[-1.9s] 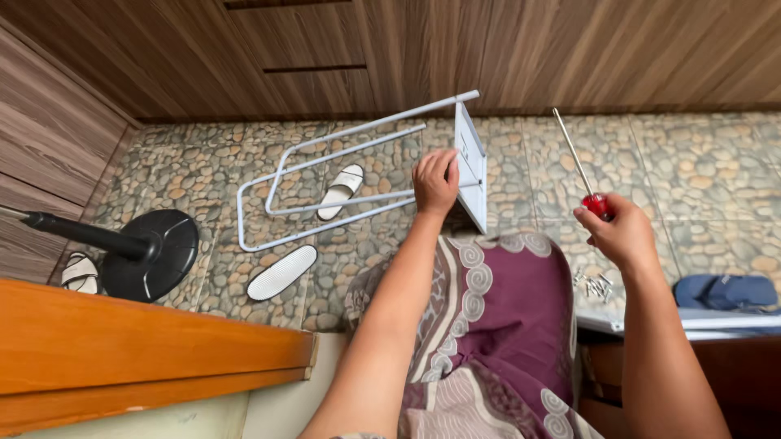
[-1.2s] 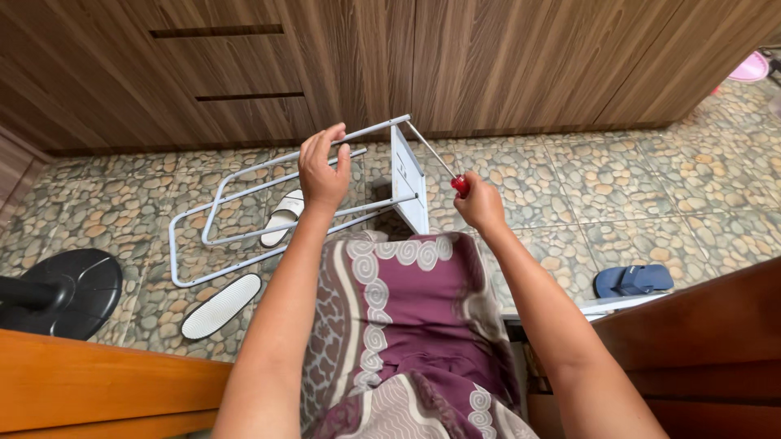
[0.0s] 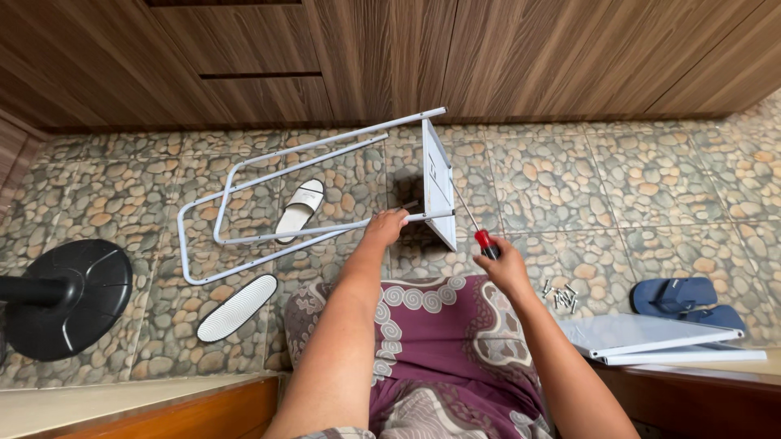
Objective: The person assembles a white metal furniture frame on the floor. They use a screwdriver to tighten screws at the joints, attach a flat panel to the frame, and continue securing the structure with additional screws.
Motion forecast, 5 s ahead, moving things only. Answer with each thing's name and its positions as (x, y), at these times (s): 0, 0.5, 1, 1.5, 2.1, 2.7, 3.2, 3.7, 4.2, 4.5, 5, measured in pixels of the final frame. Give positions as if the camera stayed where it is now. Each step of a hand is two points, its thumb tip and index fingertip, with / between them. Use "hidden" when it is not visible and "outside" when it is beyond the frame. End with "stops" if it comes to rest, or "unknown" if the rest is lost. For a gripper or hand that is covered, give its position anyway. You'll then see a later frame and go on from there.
red and black handled screwdriver: (476, 227) (463, 201) (492, 222) (523, 248) (545, 281) (532, 287) (529, 287) (524, 269) (520, 261) stops
white U-shaped metal frame with attached panel: (339, 228) (341, 255) (324, 241) (340, 277) (341, 282) (324, 235) stops
left hand: (407, 221)/(407, 215) (423, 240)/(422, 234) (449, 254)/(447, 246) (468, 263)/(466, 255) (464, 265)/(484, 253) (447, 269)/(471, 263) (443, 265)/(474, 261) (452, 270)/(474, 264) (473, 275)/(469, 263) stops
right hand: (477, 256)/(488, 238) (462, 230)/(474, 215) (488, 250)/(499, 238) (530, 280)/(542, 257) (560, 305)/(574, 285) (550, 310)/(559, 291) (548, 309)/(559, 290) (536, 275)/(542, 244) (533, 253)/(559, 238) (541, 249)/(561, 234) (536, 258)/(544, 253)

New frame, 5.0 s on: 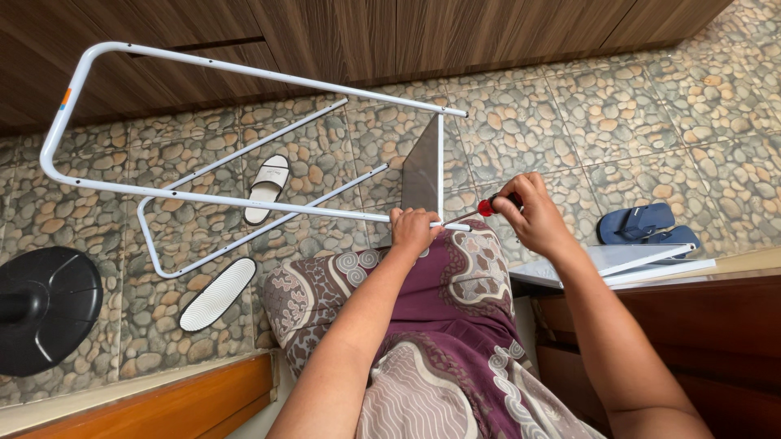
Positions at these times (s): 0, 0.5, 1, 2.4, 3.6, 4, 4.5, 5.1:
right hand: (496, 202)/(503, 197) (489, 201)/(502, 183) (498, 185)/(505, 174) (495, 193)/(488, 178) (492, 190)/(484, 181) (503, 190)/(513, 181) (503, 191)/(496, 181) (498, 189)/(494, 183)

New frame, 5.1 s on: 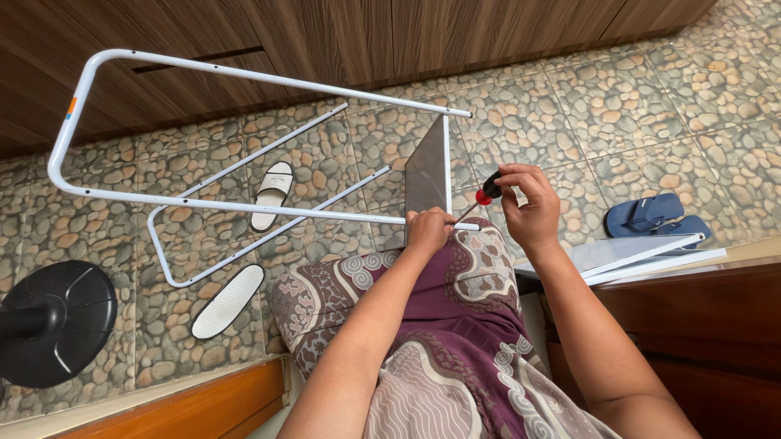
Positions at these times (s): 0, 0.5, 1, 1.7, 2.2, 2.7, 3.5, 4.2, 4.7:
right hand: (502, 185)/(499, 180) (502, 184)/(512, 171) (491, 186)/(492, 182) (491, 190)/(493, 170) (498, 184)/(500, 169) (489, 183)/(491, 167) (495, 185)/(502, 176) (501, 186)/(501, 173) (482, 190)/(491, 168)

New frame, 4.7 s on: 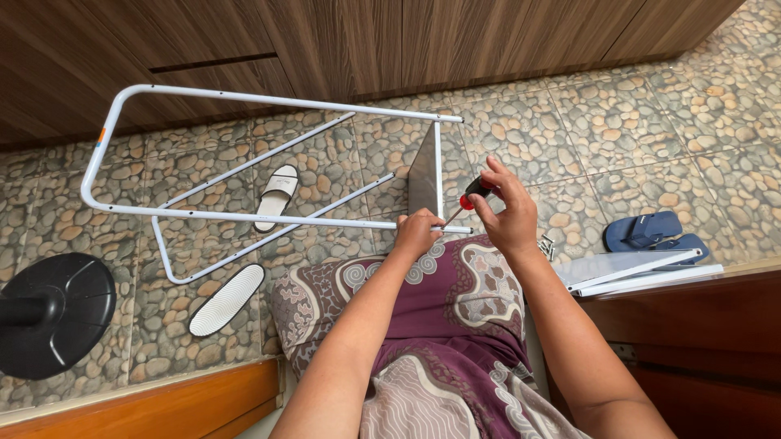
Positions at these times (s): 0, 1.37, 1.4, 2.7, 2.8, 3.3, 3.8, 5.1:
red and black handled screwdriver: (466, 202) (454, 224) (453, 224) (437, 228) (436, 225) (442, 225) stops
white U-shaped metal frame with attached panel: (301, 221) (319, 282) stops
left hand: (443, 234)/(444, 225) (443, 251)/(440, 243) stops
right hand: (475, 197)/(484, 176) (462, 217)/(465, 202) (462, 217)/(462, 201) (444, 228)/(440, 218) (436, 228)/(440, 222) (443, 223)/(437, 203) (451, 218)/(443, 199) (454, 220)/(441, 204)

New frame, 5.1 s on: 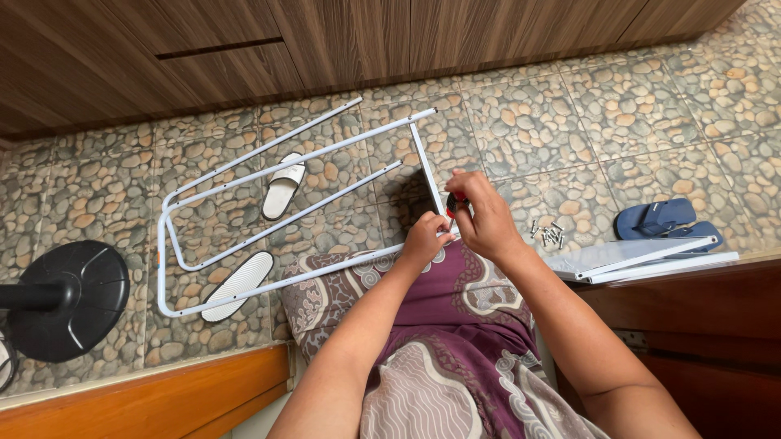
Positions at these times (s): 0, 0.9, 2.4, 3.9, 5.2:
right hand: (462, 202)/(449, 186) (453, 213)/(442, 200) (448, 205)/(451, 188) (449, 212)/(436, 194) (455, 202)/(444, 189)

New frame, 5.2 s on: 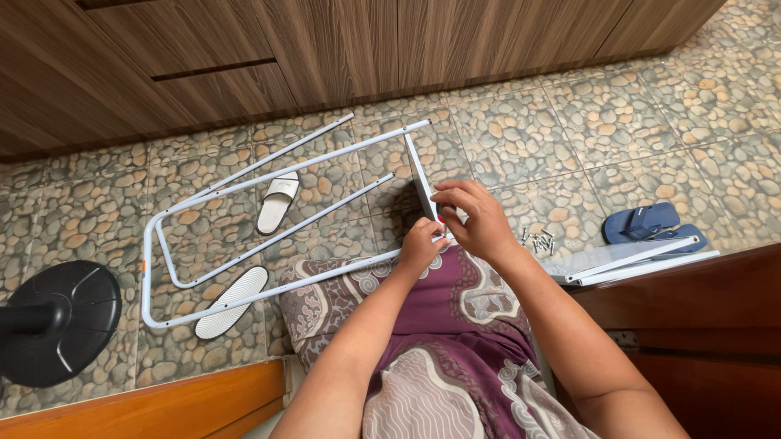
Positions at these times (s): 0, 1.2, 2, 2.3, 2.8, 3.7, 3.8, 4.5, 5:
right hand: (447, 210)/(436, 198) (432, 207)/(443, 183) (429, 221)/(429, 201) (429, 216)/(431, 200) (433, 214)/(430, 210) (434, 214)/(435, 206) (443, 218)/(428, 204) (435, 213)/(433, 205) (436, 215)/(427, 207)

